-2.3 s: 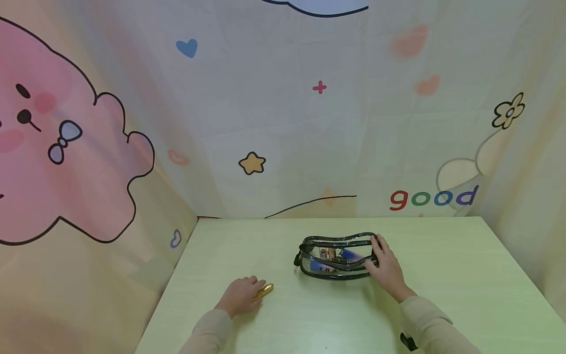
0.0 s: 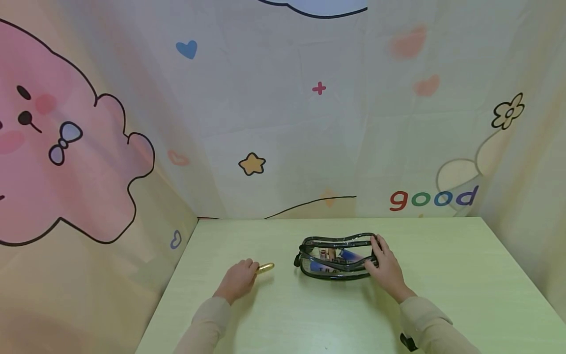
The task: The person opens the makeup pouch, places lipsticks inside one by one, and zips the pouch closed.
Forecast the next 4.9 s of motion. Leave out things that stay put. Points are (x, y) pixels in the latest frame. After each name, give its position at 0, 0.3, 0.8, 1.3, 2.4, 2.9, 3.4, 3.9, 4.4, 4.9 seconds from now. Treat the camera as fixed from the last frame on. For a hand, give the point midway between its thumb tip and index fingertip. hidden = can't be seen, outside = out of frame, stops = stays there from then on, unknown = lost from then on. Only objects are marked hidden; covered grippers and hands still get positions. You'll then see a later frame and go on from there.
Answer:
gold lipstick tube: (264, 268) (265, 261) (270, 251) (279, 245) (306, 243) (320, 246) (329, 251) (337, 255) stops
left hand: (261, 265) (262, 259) (266, 248) (275, 242) (300, 240) (313, 243) (322, 245) (329, 249) stops

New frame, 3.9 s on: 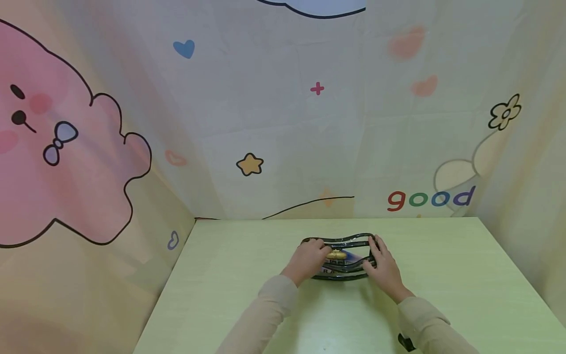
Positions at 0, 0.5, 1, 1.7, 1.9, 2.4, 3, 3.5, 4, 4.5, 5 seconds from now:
right hand: (365, 243) (364, 243) (365, 243) (365, 242) (365, 242) (365, 241) (366, 240) (365, 240) (364, 240) (374, 236) (378, 246)

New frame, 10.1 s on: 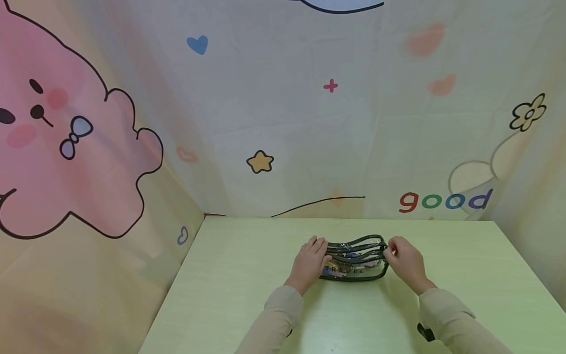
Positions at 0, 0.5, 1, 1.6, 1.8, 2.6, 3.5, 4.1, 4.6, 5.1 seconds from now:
right hand: (386, 245) (382, 244) (375, 244) (368, 245) (363, 245) (350, 248) (342, 249) (356, 247) (358, 249) (366, 241)

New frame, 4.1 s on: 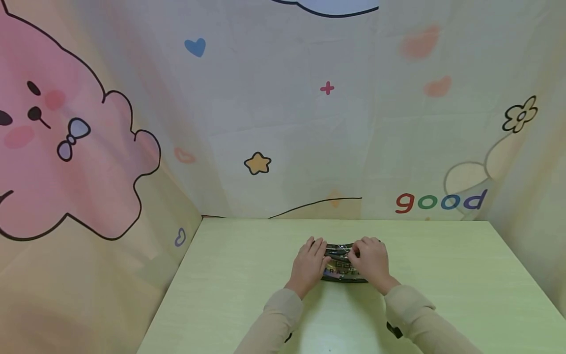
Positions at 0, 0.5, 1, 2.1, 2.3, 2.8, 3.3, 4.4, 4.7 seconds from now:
right hand: (353, 248) (355, 250) (362, 241) (368, 242) stops

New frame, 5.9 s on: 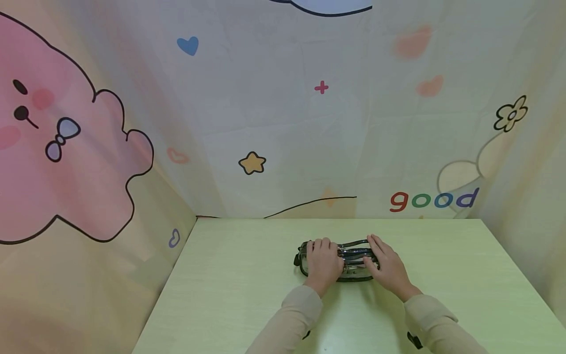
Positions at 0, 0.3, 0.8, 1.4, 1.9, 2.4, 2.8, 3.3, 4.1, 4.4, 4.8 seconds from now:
left hand: (334, 246) (333, 244) (333, 243) (329, 241) (327, 240) (316, 239) (308, 239) (303, 239) (299, 240) stops

